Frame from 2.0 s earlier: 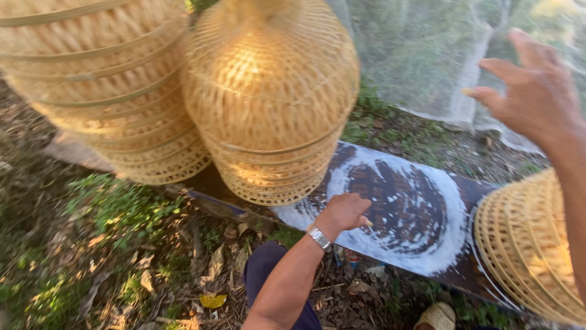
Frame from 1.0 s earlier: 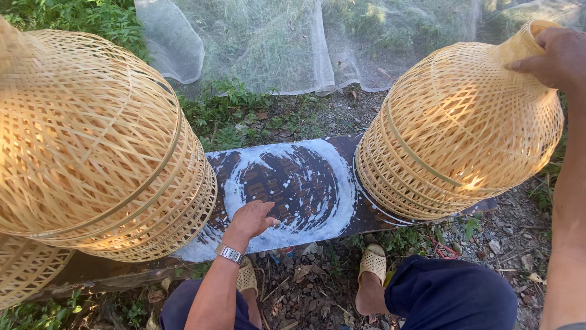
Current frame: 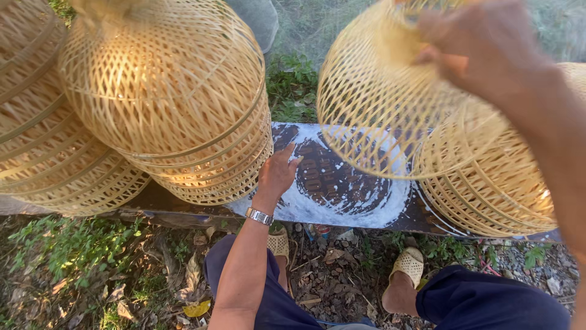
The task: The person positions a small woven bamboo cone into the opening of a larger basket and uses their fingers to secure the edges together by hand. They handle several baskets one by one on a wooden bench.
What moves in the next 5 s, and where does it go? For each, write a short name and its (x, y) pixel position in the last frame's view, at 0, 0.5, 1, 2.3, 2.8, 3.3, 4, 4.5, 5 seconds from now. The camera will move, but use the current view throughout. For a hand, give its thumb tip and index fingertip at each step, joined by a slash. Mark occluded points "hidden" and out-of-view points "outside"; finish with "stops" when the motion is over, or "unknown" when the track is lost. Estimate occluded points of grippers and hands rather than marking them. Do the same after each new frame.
woven bamboo cone basket: (403, 96) (346, 162) (348, 158) stops
left hand: (299, 161)/(292, 144) (303, 167)/(297, 152) (320, 164)/(317, 144) (361, 142)/(362, 125) (348, 142)/(352, 129) (358, 143)/(360, 132) (355, 141)/(356, 134) (352, 139)/(354, 134) (348, 139)/(355, 134)
right hand: (422, 51)/(425, 40) (348, 146)/(360, 140) (361, 191)/(361, 183) (347, 199)/(354, 191) (363, 213)/(370, 201) (360, 210)/(367, 197) (353, 202)/(358, 192) (355, 209)/(361, 197) (364, 218)/(367, 208)

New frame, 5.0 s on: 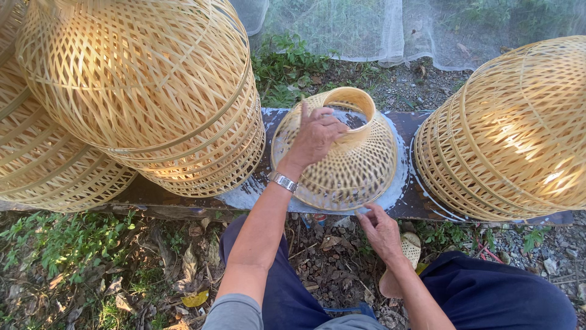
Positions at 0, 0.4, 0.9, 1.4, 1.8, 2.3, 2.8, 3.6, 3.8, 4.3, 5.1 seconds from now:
woven bamboo cone basket: (339, 149) (341, 149) (340, 149) (339, 149) (341, 151) (346, 131) (351, 126) (352, 131) (357, 138) (359, 145) (354, 155)
left hand: (341, 135)/(349, 129) (349, 133)/(349, 126) (347, 133)/(348, 126) (342, 133)/(343, 126) (345, 134)/(344, 126) (303, 103)/(300, 98) (288, 100)/(285, 96) (290, 103)/(289, 97) (307, 109)/(302, 93) (329, 110)/(326, 101) (324, 115)/(322, 106)
right hand: (358, 216)/(362, 205) (345, 203)/(352, 187) (343, 198)/(348, 187) (358, 204)/(363, 195) (354, 206)/(360, 191) (408, 203)/(376, 190) (392, 174)/(357, 151) (393, 180)/(386, 156) (384, 201)/(383, 180) (386, 189)/(408, 160) (378, 201)/(393, 171)

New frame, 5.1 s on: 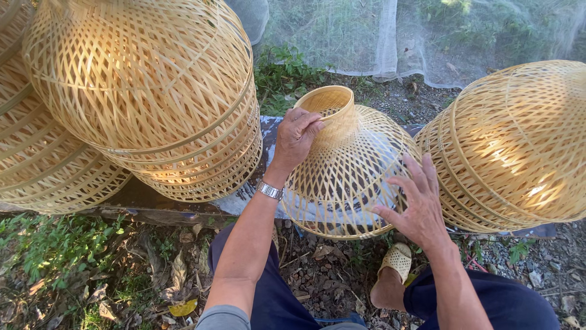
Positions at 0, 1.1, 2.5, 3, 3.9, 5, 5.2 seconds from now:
woven bamboo cone basket: (350, 165) (345, 174) (346, 173) (343, 173) (342, 163) (334, 157) (333, 158)
left hand: (322, 126)/(320, 117) (324, 131)/(323, 124) (324, 130)/(322, 123) (326, 132)/(324, 125) (344, 144)/(343, 137) (340, 141)/(339, 138) (341, 141)/(339, 139)
right hand: (373, 210)/(388, 181) (353, 222)/(369, 201) (340, 213)/(346, 203) (343, 215)/(336, 205) (412, 195)/(404, 192) (333, 203)/(337, 191) (333, 203)/(338, 193)

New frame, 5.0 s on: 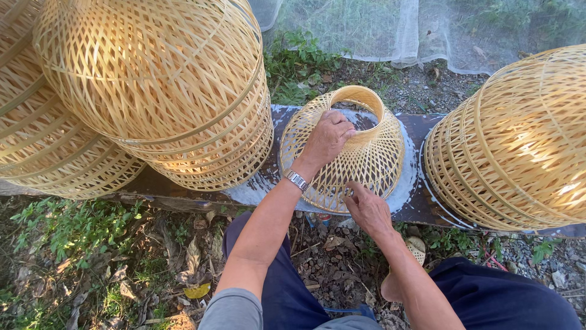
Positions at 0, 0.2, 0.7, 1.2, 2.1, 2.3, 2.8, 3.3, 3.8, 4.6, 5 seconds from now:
right hand: (345, 198)/(349, 186) (344, 198)/(350, 188) (344, 199)/(351, 191) (342, 200)/(346, 189) (351, 205)/(359, 191) (350, 204)/(357, 192) (349, 206)/(355, 193) (359, 207)/(364, 194) (349, 201)/(353, 190) (355, 213)/(359, 200) (348, 204)/(353, 189)

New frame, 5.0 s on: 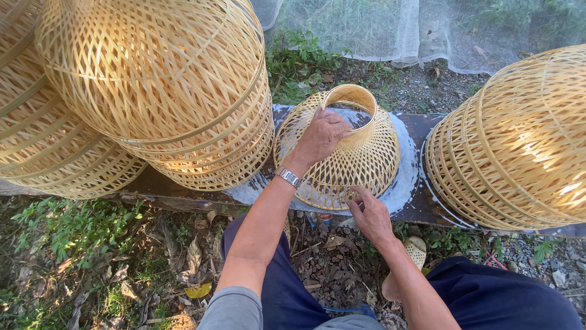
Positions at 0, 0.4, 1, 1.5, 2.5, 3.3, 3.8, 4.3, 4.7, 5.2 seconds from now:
right hand: (348, 203)/(353, 189) (343, 200)/(347, 186) (341, 200)/(344, 190) (357, 205)/(363, 191) (350, 212)/(356, 196) (351, 201)/(359, 190) (344, 207)/(349, 196) (362, 212)/(367, 201) (350, 203)/(358, 188) (348, 203)/(355, 193)

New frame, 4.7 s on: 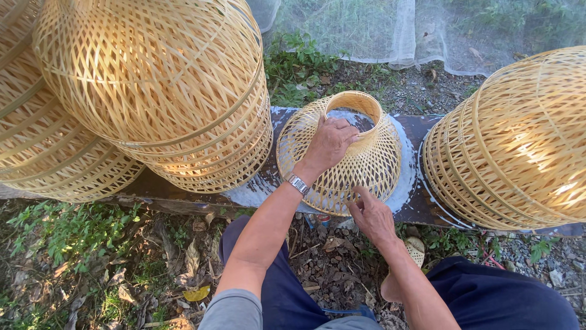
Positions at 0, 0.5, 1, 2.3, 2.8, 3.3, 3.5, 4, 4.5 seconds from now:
right hand: (348, 204)/(356, 189) (346, 203)/(353, 194) (346, 207)/(353, 192) (339, 212)/(345, 198) (326, 207)/(332, 188) (318, 206)/(324, 185) (318, 203)/(324, 182) (317, 206)/(323, 185) (317, 215)/(323, 188)

